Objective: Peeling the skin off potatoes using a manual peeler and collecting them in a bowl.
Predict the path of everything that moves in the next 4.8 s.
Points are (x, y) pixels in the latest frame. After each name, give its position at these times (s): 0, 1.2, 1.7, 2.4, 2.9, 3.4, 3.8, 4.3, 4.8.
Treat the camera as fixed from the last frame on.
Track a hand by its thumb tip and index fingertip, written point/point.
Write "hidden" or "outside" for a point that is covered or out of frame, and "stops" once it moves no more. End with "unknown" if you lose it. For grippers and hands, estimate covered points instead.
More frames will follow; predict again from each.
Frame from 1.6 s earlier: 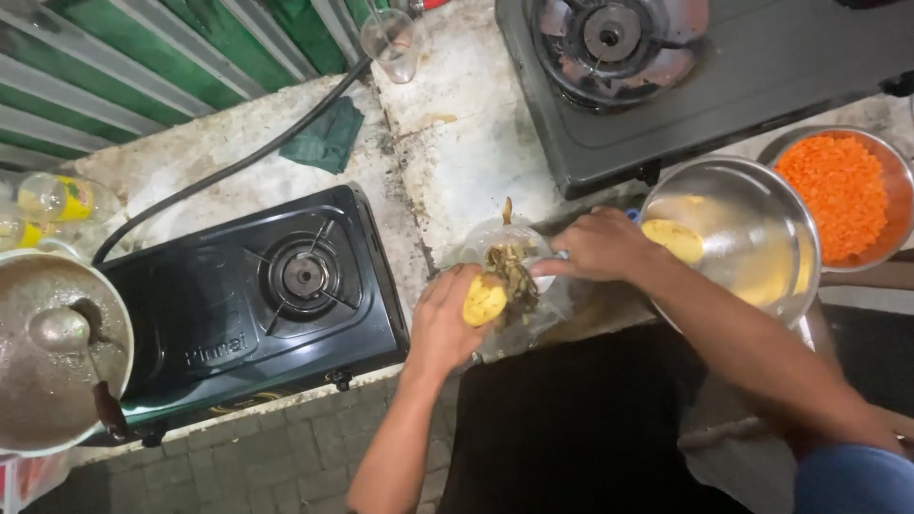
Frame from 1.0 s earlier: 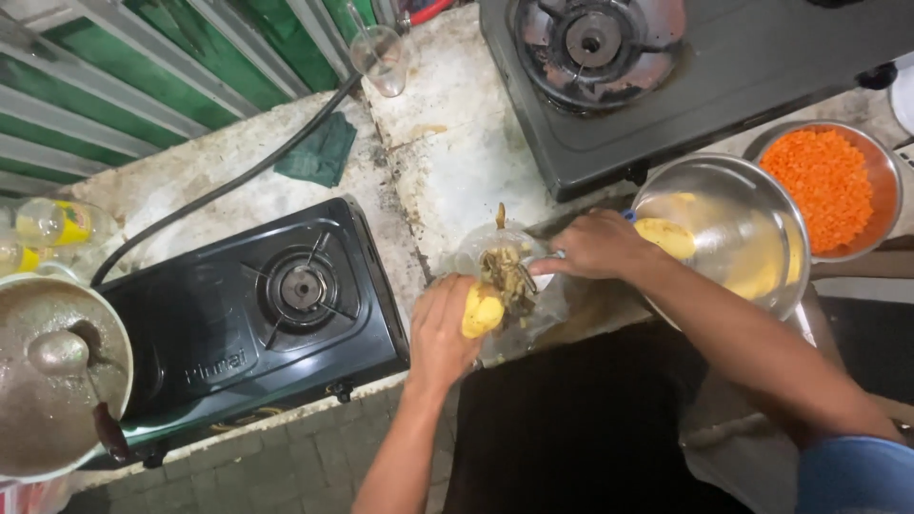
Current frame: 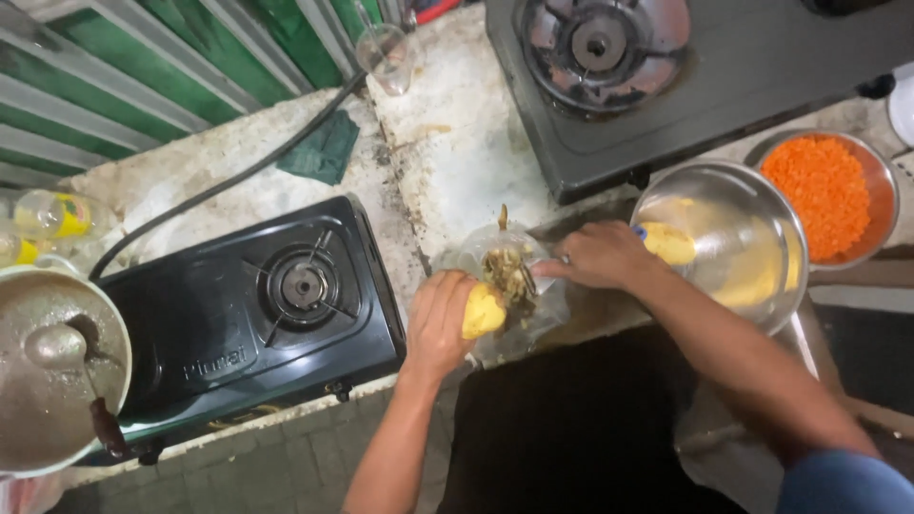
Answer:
peeled yellow potato: (481, 310) (487, 317) (480, 319) (459, 313) (479, 308) (460, 297) (478, 309) (479, 310) (476, 303)
blue-handled peeler: (558, 263) (538, 291) (562, 275) (552, 299) (549, 294) (559, 286) (546, 296) (568, 273) (539, 289)
left hand: (483, 304)/(478, 278) (491, 310)/(483, 298) (484, 310)/(463, 314) (486, 302)/(436, 310) (510, 305)/(467, 290) (495, 291)/(441, 275) (512, 320)/(481, 275) (505, 314)/(475, 278) (505, 315)/(483, 271)
right hand: (534, 271)/(575, 276) (509, 300)/(546, 303) (536, 283)/(575, 293) (529, 304)/(560, 308) (520, 298)/(558, 311) (534, 288)/(560, 301) (520, 306)/(551, 297) (545, 281)/(572, 267) (512, 297)/(541, 292)

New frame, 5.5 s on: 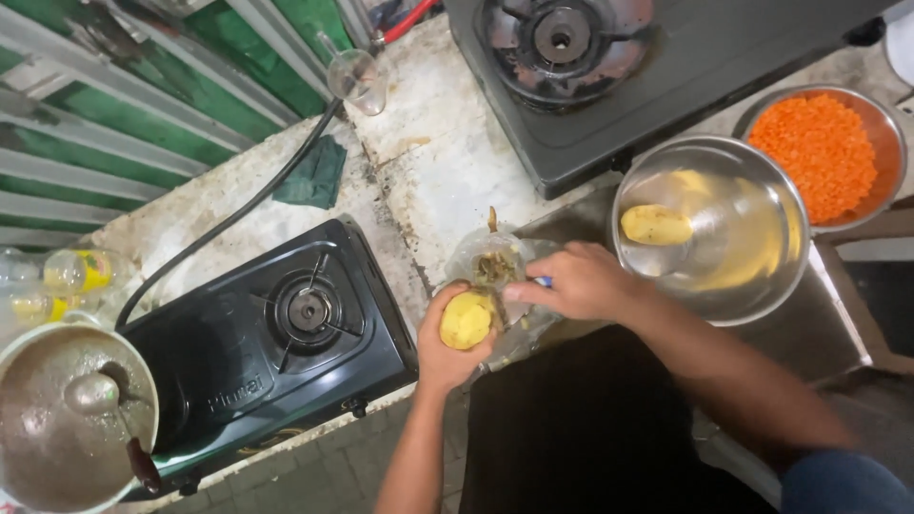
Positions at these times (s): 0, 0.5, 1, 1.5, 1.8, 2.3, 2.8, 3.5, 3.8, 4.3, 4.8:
peeled yellow potato: (466, 320) (458, 319) (467, 325) (466, 315) (472, 317) (471, 318) (451, 308) (490, 312) (483, 310) (470, 316) (468, 319)
blue-handled peeler: (538, 283) (545, 277) (552, 281) (527, 295) (531, 281) (541, 281) (557, 277) (540, 299) (546, 275) (544, 266) (540, 259)
left hand: (497, 331)/(463, 287) (491, 334)/(454, 284) (498, 340)/(460, 290) (497, 340)/(465, 282) (501, 341)/(467, 288) (498, 340)/(468, 288) (453, 309)/(428, 281) (523, 349)/(482, 287) (506, 339)/(471, 294) (489, 340)/(454, 293) (491, 340)/(453, 293)
right hand: (507, 293)/(542, 298) (521, 287)/(555, 290) (524, 290)/(557, 288) (501, 315)/(530, 291) (505, 294)/(532, 284) (514, 288)/(536, 292) (529, 292)/(553, 295) (513, 318)/(519, 304) (535, 285)/(556, 278) (526, 277)/(555, 268) (517, 267)/(549, 262)

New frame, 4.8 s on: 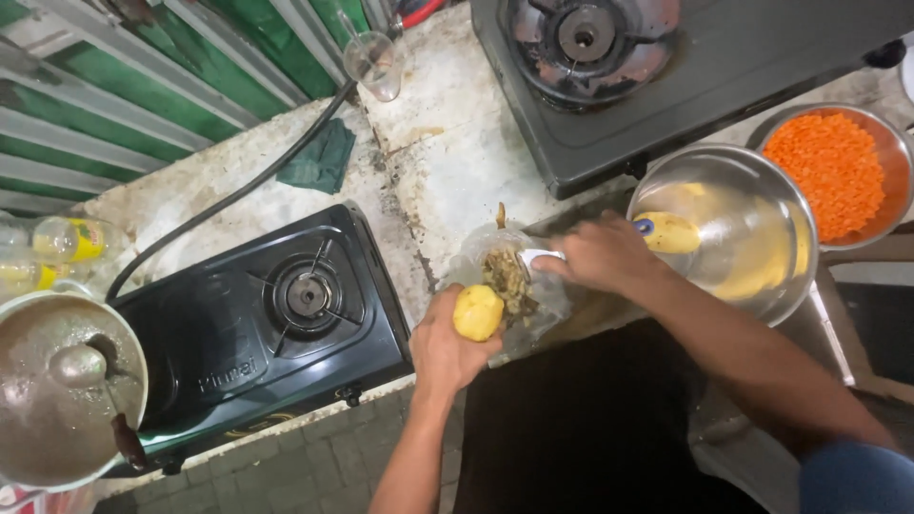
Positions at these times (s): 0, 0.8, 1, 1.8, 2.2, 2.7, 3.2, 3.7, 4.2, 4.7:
peeled yellow potato: (477, 313) (489, 315) (481, 314) (483, 308) (484, 306) (478, 315) (463, 326) (424, 277) (411, 307) (426, 301)
blue-handled peeler: (554, 257) (543, 284) (561, 263) (542, 281) (523, 281) (524, 283) (547, 275) (560, 295) (554, 305) (558, 319)
left hand: (498, 335)/(463, 286) (515, 348)/(493, 294) (505, 351)/(478, 295) (511, 344)/(474, 286) (518, 338)/(479, 282) (503, 353)/(473, 290) (448, 336)/(470, 290) (421, 292)/(416, 229) (407, 313)/(399, 272) (422, 301)/(418, 267)
right hand: (531, 263)/(562, 261) (517, 302)/(550, 292) (543, 279)/(570, 266) (520, 301)/(554, 292) (493, 338)/(528, 301) (500, 314)/(513, 297) (539, 289)/(543, 283) (553, 321)/(564, 286) (555, 321)/(551, 292) (563, 330)/(558, 309)

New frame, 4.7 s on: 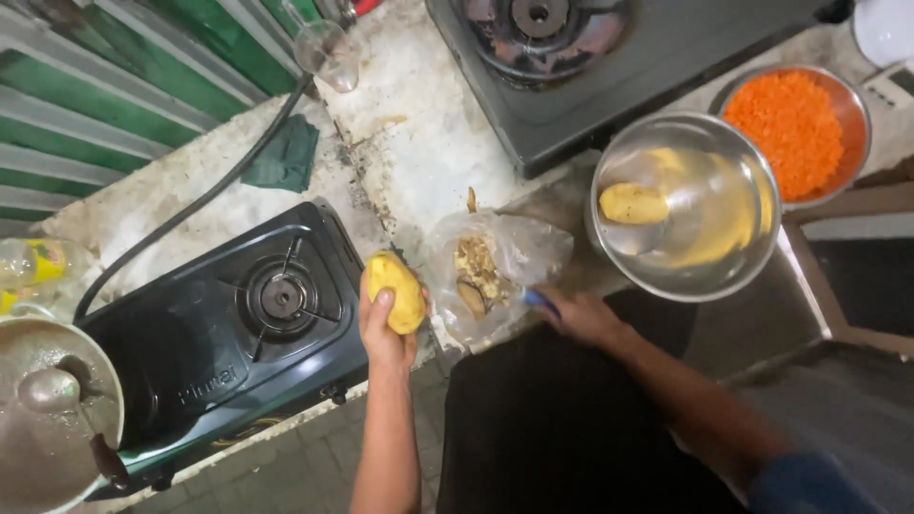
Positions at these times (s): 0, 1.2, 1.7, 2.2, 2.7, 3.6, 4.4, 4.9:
peeled yellow potato: (396, 291) (609, 205) (674, 226) (664, 233) stops
blue-handled peeler: (533, 298) (680, 316) (769, 338) (674, 317) (504, 271) (519, 281) (526, 238) (530, 239)
oval potato, brown-skinned or partly peeled: (471, 298) (471, 298) (471, 298) (471, 298) (470, 304) (471, 300) (452, 282) (440, 280)
clear plastic bag of peels: (490, 273) (490, 273) (490, 273) (512, 283) (488, 267) (502, 272) (498, 257) (499, 264)
left hand: (387, 291)/(383, 258) (637, 246)/(620, 173) (671, 250)/(695, 207) (565, 224)/(558, 222) (482, 333)/(457, 294) (494, 326)/(451, 300) (470, 308)/(434, 246) (466, 300)/(423, 263)
right hand: (538, 309)/(533, 288) (695, 325)/(657, 312) (750, 354)/(735, 339) (639, 323)/(638, 317) (493, 286)/(495, 268) (515, 296)/(507, 271) (521, 251)/(520, 218) (535, 253)/(526, 225)

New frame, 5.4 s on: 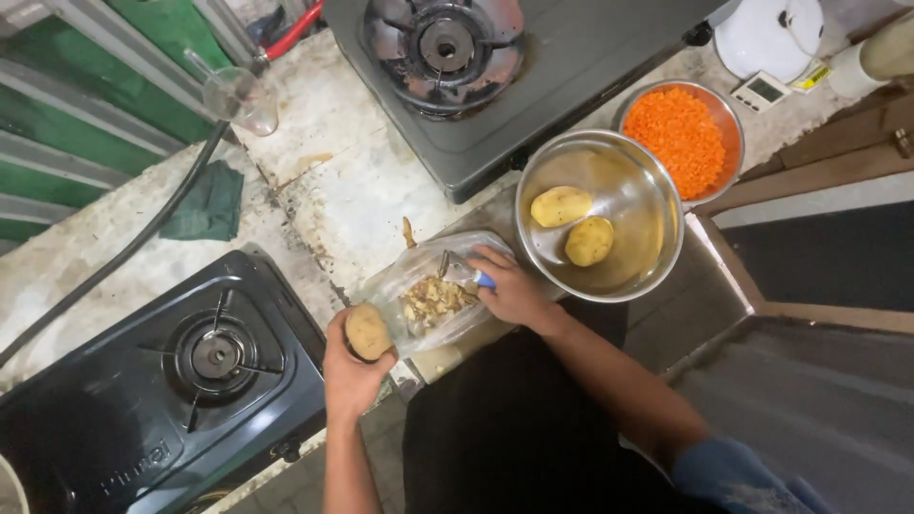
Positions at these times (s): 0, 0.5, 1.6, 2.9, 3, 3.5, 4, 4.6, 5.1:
blue-handled peeler: (478, 277) (483, 283) (454, 302) (450, 314) (450, 316) (452, 331) (464, 283) (456, 287) (446, 298)
oval potato, brown-skinned or partly peeled: (367, 331) (423, 297) (424, 283) (414, 287) (412, 287) (401, 291) (418, 296) (412, 291) (411, 285)
left hand: (395, 354)/(352, 308) (405, 278)/(416, 272) (401, 266)/(419, 263) (392, 269)/(408, 270) (388, 270)/(405, 271) (372, 275)/(389, 271) (404, 282)/(408, 268) (393, 277)/(393, 267) (388, 272)/(399, 266)
right hand: (484, 287)/(466, 262) (484, 293)/(475, 259) (448, 307)/(430, 282) (445, 322)/(430, 302) (445, 323)/(429, 302) (445, 336)/(431, 318) (445, 302)/(450, 259) (443, 295)/(429, 270) (429, 301)/(415, 280)

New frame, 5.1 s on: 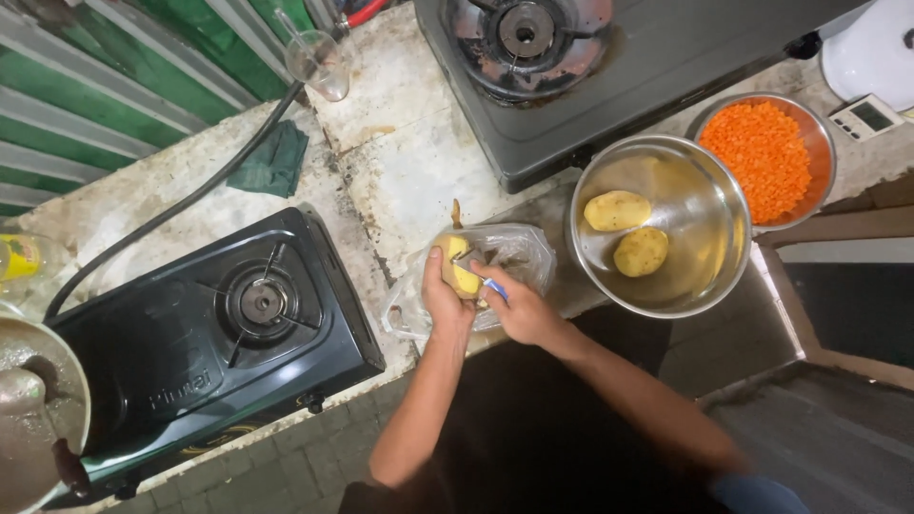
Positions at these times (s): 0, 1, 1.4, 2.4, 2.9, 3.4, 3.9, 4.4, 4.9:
blue-handled peeler: (490, 284) (495, 315) (507, 275) (487, 295) (484, 307) (513, 280) (493, 289) (490, 295) (490, 308)
oval potato, brown-skinned or partly peeled: (457, 266) (436, 252) (459, 268) (453, 260) (431, 244) (462, 270) (457, 266) (453, 261) (437, 246)
left hand: (436, 249)/(447, 245) (407, 239)/(428, 231) (445, 250)/(442, 240) (429, 241)/(436, 239) (403, 212)/(425, 214) (451, 250)/(451, 241) (435, 245)/(447, 247) (429, 241)/(441, 245) (408, 220)/(428, 224)
right hand: (472, 284)/(462, 262) (495, 323)/(477, 304) (500, 288)/(488, 257) (471, 298)/(466, 276) (483, 315)/(468, 294) (512, 289)/(501, 263) (478, 295)/(466, 272) (474, 301)/(464, 278) (485, 316)/(472, 296)

